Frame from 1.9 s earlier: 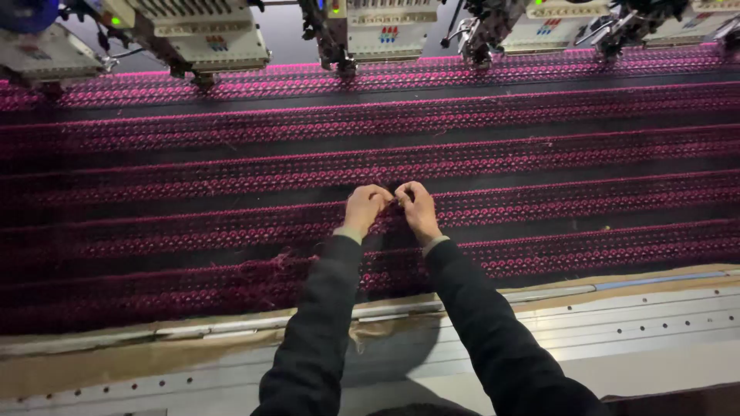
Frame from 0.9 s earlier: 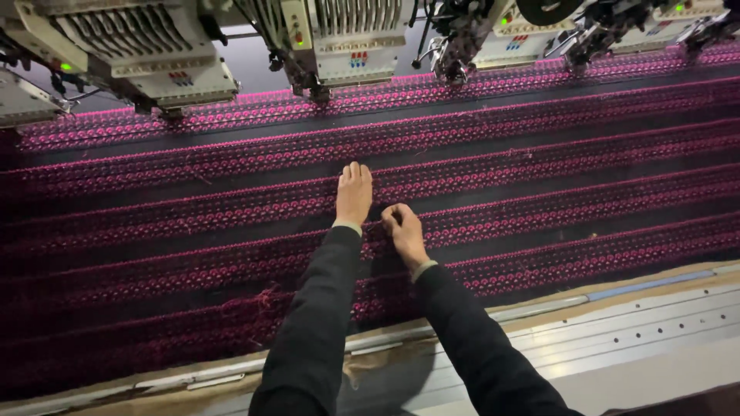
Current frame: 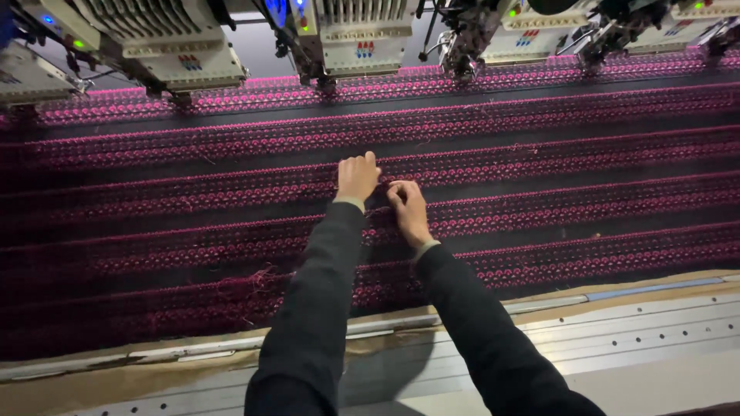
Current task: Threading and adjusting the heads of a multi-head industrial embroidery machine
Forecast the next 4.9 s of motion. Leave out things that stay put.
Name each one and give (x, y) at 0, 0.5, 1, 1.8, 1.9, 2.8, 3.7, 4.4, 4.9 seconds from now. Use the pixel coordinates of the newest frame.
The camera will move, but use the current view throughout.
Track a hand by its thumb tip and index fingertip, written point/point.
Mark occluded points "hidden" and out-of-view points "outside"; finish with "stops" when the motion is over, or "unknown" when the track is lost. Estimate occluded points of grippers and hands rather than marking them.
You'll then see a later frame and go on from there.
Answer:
left hand: (377, 171)/(369, 163) (363, 181)/(360, 174) (350, 173)/(349, 171) (343, 171)/(342, 169) (337, 167)/(336, 166) (347, 166)/(350, 166) (361, 215)/(362, 213) (347, 184)/(350, 182) (350, 182)/(348, 182)

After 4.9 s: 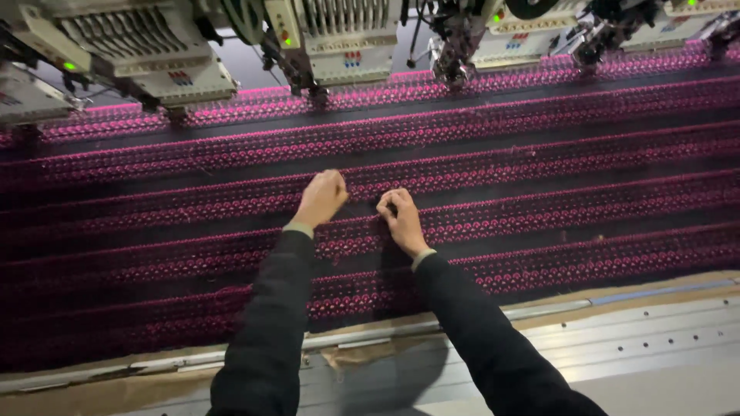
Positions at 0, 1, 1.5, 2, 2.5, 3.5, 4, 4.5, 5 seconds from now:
tangle of loose pink thread: (255, 290) (255, 290) (255, 290) (255, 290) (255, 290) (255, 290) (255, 290) (255, 290) (368, 243)
left hand: (343, 189)/(340, 189) (370, 166)/(365, 165) (371, 163)/(366, 164) (403, 152)/(403, 149) (414, 144)/(411, 144) (408, 135)/(407, 139) (411, 185)/(415, 193) (391, 244)/(391, 243) (309, 279)/(310, 272)
right hand: (377, 206)/(381, 206) (382, 206)/(385, 206) (380, 209)/(384, 207) (410, 208)/(411, 209) (411, 220)/(411, 208) (427, 188)/(428, 191) (437, 183)/(437, 186) (395, 240)/(392, 255) (368, 269)/(374, 284)

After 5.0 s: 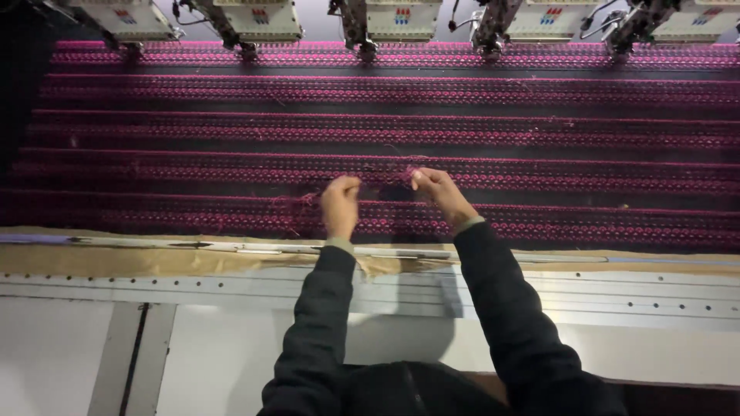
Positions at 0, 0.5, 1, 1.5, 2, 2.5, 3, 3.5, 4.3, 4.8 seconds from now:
tangle of loose pink thread: (408, 176) (388, 182) (384, 193) (360, 209) (401, 202) (397, 197) (426, 208) stops
left hand: (356, 188)/(358, 181) (315, 198)/(312, 190) (363, 197)/(363, 197) (335, 210)/(339, 208) (353, 200)/(351, 195) (395, 205)/(397, 196) (397, 180)/(396, 180) (393, 164)/(392, 167) (400, 149)/(402, 146) (402, 165)/(408, 150)
right hand: (412, 170)/(415, 184) (386, 179)/(381, 189) (351, 191)/(343, 189) (338, 196)/(338, 218) (392, 189)/(390, 209) (396, 193)/(393, 206) (427, 194)/(425, 214) (428, 191)/(423, 208) (425, 188)/(419, 206) (424, 183)/(419, 201)

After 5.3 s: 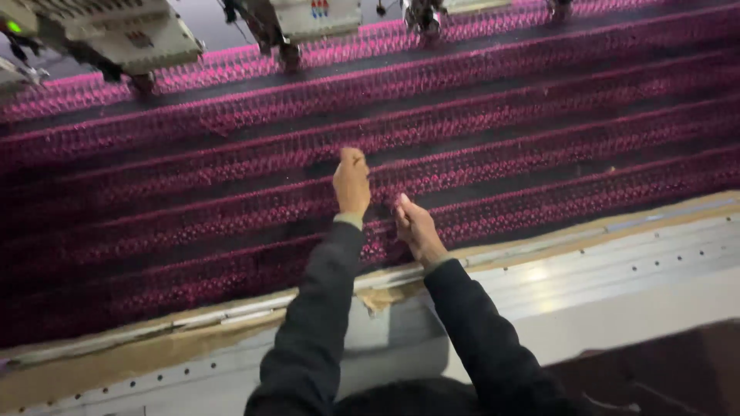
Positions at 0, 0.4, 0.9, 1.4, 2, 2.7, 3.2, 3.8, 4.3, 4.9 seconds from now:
tangle of loose pink thread: (399, 202) (404, 207) (401, 202) (402, 203) (400, 203) (396, 198) (407, 208) (412, 212) stops
left hand: (360, 161)/(359, 158) (389, 167)/(383, 157) (343, 170)/(338, 161) (372, 183)/(370, 184) (371, 172)/(371, 169) (372, 207)/(373, 194) (379, 213)/(376, 215) (375, 219)/(371, 215) (375, 217)/(370, 218) (368, 218)/(366, 215)
right hand: (401, 195)/(403, 217) (408, 195)/(408, 219) (408, 193)/(405, 216) (407, 193)/(406, 221) (405, 192)/(402, 214) (403, 189)/(402, 215) (413, 200)/(409, 225) stops

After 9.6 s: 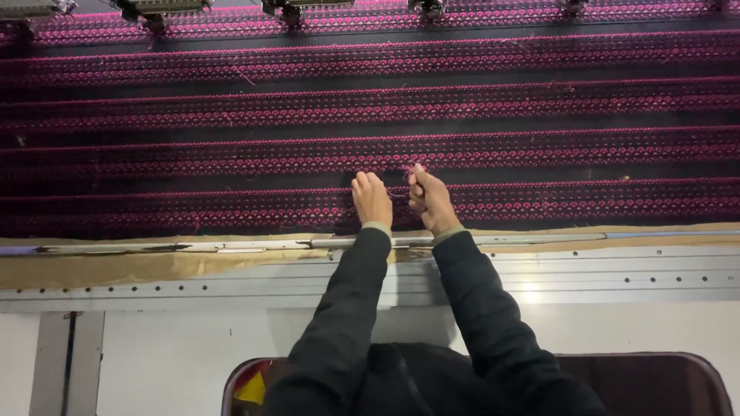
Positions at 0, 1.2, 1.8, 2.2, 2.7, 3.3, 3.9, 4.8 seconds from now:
tangle of loose pink thread: (414, 170) (399, 164) (409, 169) (418, 160) (399, 241) (406, 332) (394, 340) (394, 340)
left hand: (380, 186)/(374, 182) (388, 194)/(390, 197) (389, 200)/(387, 192) (411, 224)/(410, 188) (368, 307)/(372, 297) (354, 403)/(359, 406) outside (365, 357)/(375, 323)
right hand: (416, 163)/(409, 179) (388, 167)/(382, 185) (392, 196)/(395, 221) (409, 192)/(399, 206) (354, 321)/(347, 323) outside outside (359, 359)/(367, 328)

